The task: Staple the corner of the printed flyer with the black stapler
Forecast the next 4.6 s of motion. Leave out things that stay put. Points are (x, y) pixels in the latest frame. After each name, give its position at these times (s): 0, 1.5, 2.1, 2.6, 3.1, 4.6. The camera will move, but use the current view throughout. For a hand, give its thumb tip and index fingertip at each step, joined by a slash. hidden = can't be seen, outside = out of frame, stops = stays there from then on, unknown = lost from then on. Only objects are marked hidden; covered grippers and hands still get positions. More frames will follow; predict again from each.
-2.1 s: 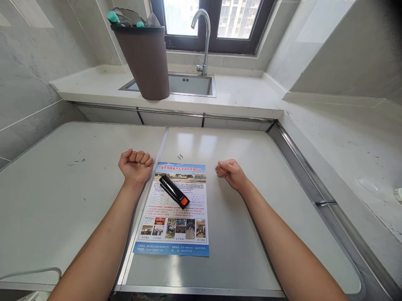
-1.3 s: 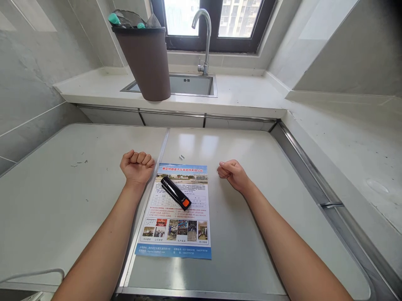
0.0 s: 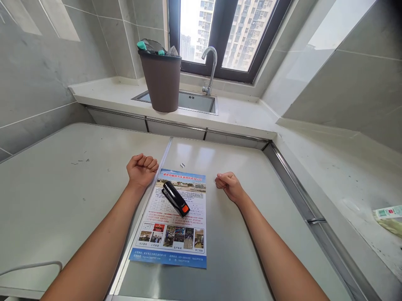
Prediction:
black stapler: (176, 199) (175, 196) (176, 197) (175, 196) (193, 198) (206, 198)
blue and white printed flyer: (175, 214) (175, 214) (175, 214) (175, 214) (194, 217) (212, 215)
left hand: (145, 156)/(138, 167) (147, 156)/(139, 168) (147, 156)/(139, 167) (146, 156)/(139, 168) (148, 157)/(139, 167) (193, 183)/(197, 181)
right hand: (217, 175)/(230, 184) (174, 204)/(179, 200) (174, 204)/(179, 201) (175, 209)/(179, 200) (199, 212)/(196, 201) (209, 205)/(211, 200)

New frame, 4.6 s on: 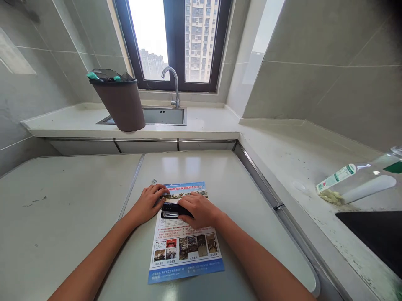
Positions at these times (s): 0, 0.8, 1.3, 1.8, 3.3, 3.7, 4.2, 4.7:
black stapler: (177, 211) (177, 211) (177, 211) (180, 210) (179, 211) (178, 211) (184, 199) (180, 196)
left hand: (164, 198)/(169, 194) (164, 198)/(170, 194) (164, 198)/(170, 194) (165, 198)/(170, 194) (155, 198)/(169, 194) (156, 197)/(170, 194) (159, 192)/(165, 187) (166, 204)/(173, 193)
right hand: (180, 218)/(181, 211) (179, 221)/(180, 211) (179, 219)/(180, 211) (189, 216)/(184, 208) (184, 201)/(184, 204) (178, 220)/(175, 208) (190, 200)/(179, 195) (182, 205)/(172, 205)

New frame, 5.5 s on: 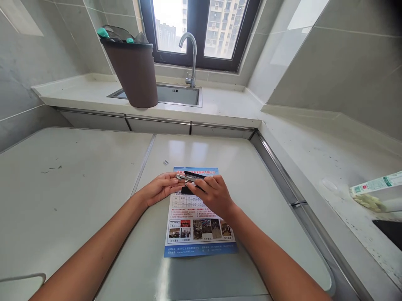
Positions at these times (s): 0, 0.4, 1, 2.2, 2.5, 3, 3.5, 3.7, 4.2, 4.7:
black stapler: (193, 181) (194, 179) (195, 175) (191, 191) (191, 191) (201, 196) stops
left hand: (180, 181)/(186, 175) (180, 175)/(186, 174) (178, 174)/(182, 171) (179, 185)/(183, 184) (178, 184)/(180, 186) (174, 175)/(174, 176) (165, 171)/(172, 166) (166, 171)/(171, 170) (169, 169)/(171, 171) (171, 169)/(172, 172)
right hand: (196, 188)/(186, 187) (196, 188)/(185, 187) (196, 184)/(186, 180) (190, 197)/(182, 194) (189, 199)/(179, 191) (206, 178)/(199, 169) (228, 169)/(227, 161) (230, 168)/(228, 161) (225, 164)/(222, 159) (214, 169)/(210, 174)

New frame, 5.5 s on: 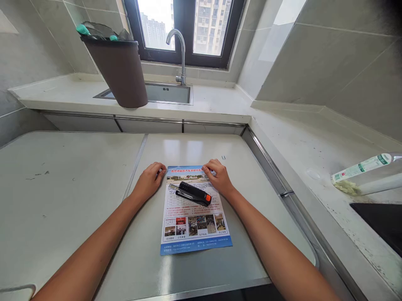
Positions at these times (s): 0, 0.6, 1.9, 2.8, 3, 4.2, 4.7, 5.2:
black stapler: (194, 194) (194, 194) (194, 194) (191, 193) (191, 191) (192, 186) stops
left hand: (165, 170)/(166, 172) (165, 170)/(167, 173) (165, 171)/(167, 173) (173, 178)/(176, 173) (174, 180)/(176, 177) (177, 185)/(178, 186) (178, 187)/(179, 189) (179, 188)/(179, 189)
right hand: (204, 167)/(203, 173) (203, 167)/(203, 173) (202, 170)/(202, 174) (191, 200)/(185, 182) (192, 203)/(182, 182) (194, 193)/(184, 179) stops

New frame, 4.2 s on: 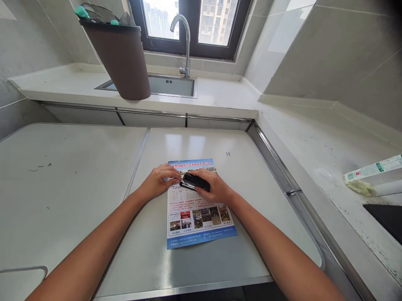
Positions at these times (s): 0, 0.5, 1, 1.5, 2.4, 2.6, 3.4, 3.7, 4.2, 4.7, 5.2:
black stapler: (195, 181) (196, 182) (195, 182) (195, 182) (195, 182) (195, 182) (193, 190) (197, 179) (224, 157) (214, 165) (210, 167)
blue and white printed flyer: (197, 200) (197, 200) (197, 200) (197, 200) (197, 200) (197, 200) (199, 201) (196, 201) (190, 198) (178, 194) (180, 195)
left hand: (180, 180)/(182, 181) (181, 182)/(182, 184) (182, 183)/(183, 184) (181, 180)/(181, 182) (183, 180)/(183, 182) (182, 181)/(182, 183) (181, 185)/(183, 182) (175, 171)/(174, 160) (164, 167)/(170, 169) (156, 160)/(162, 158) (158, 162)/(164, 160)
right hand: (198, 188)/(188, 174) (198, 188)/(188, 175) (198, 188)/(188, 175) (198, 188)/(188, 175) (198, 188)/(188, 175) (197, 189)/(188, 175) (190, 196)/(185, 183) (195, 182)/(192, 170) (227, 157)/(224, 150) (215, 165)/(209, 159) (211, 168)/(202, 160)

